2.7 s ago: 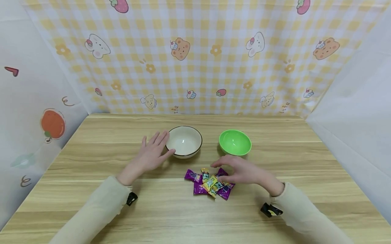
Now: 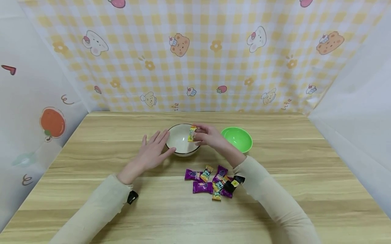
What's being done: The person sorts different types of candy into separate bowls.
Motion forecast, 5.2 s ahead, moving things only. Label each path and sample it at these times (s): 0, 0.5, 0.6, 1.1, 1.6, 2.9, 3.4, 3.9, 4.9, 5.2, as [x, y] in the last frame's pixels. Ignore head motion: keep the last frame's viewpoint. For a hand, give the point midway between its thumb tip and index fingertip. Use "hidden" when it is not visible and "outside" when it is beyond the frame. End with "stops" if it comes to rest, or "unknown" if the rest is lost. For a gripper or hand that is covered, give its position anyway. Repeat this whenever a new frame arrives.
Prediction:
yellow wrapped candy: [192, 134] [179, 143] stops
yellow wrapped candy: [206, 174] [206, 174] [206, 174] [206, 174] [206, 174] [208, 161] [202, 141] [191, 130] [189, 144] [189, 144]
right hand: [190, 130] [197, 137] [200, 143] [201, 165] [200, 173] [204, 161] [201, 140] [191, 128] [212, 175] [217, 184]

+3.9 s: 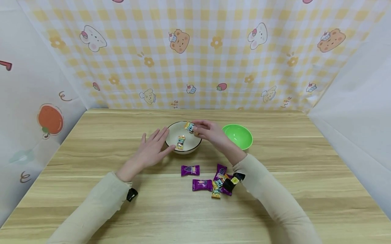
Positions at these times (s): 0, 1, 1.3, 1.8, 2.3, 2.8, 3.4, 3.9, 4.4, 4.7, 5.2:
yellow wrapped candy: [191, 128] [189, 142] stops
yellow wrapped candy: [221, 182] [221, 182] [220, 181] [220, 180] [221, 180] [219, 175] [213, 147] [198, 128] [181, 144] stops
right hand: [191, 126] [212, 174] [216, 182] [216, 183] [216, 183] [216, 178] [210, 149] [197, 130] [194, 130] [204, 151] [215, 183]

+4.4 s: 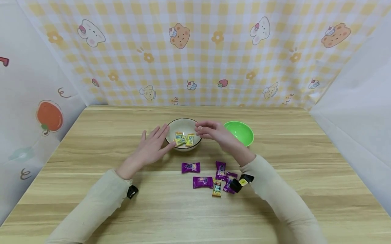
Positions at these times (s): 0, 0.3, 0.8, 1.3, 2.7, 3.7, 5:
yellow wrapped candy: [218, 188] [218, 188] [218, 188] [218, 187] [217, 180] [205, 138] [188, 142]
right hand: [195, 127] [204, 148] [215, 181] [213, 183] [214, 179] [204, 134] [231, 134]

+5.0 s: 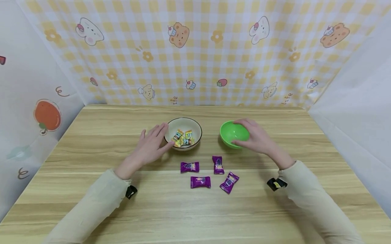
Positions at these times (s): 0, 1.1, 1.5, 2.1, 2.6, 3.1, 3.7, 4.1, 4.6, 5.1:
purple wrapped candy: [190, 167] [190, 167] [191, 166] [192, 167] [199, 161] [214, 137] [232, 130] [236, 138] stops
left hand: [168, 133] [185, 164] [190, 165] [191, 172] [198, 162] [214, 137] [230, 127] [230, 131] [214, 157] [203, 173]

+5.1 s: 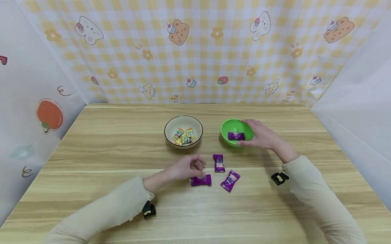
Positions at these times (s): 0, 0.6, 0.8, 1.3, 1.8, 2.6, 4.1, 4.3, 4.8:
purple wrapped candy: [201, 180] [203, 179] [202, 179] [205, 173] [208, 163] [223, 137] [232, 137] stops
left hand: [203, 171] [203, 181] [202, 182] [205, 174] [209, 161] [225, 133] [222, 148] [220, 155] [220, 159]

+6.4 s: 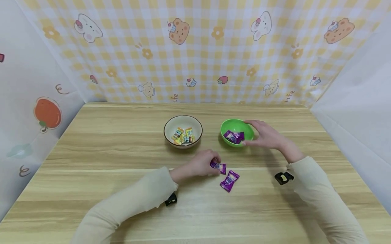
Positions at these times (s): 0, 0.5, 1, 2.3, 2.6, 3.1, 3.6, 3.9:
purple wrapped candy: [218, 167] [219, 164] [225, 141] [234, 137] stops
purple wrapped candy: [230, 181] [230, 181] [230, 181] [230, 181] [230, 181] [229, 181] [228, 177] [227, 172]
left hand: [218, 169] [218, 168] [228, 143] [227, 157] [229, 170] [232, 175] [231, 176] [228, 174]

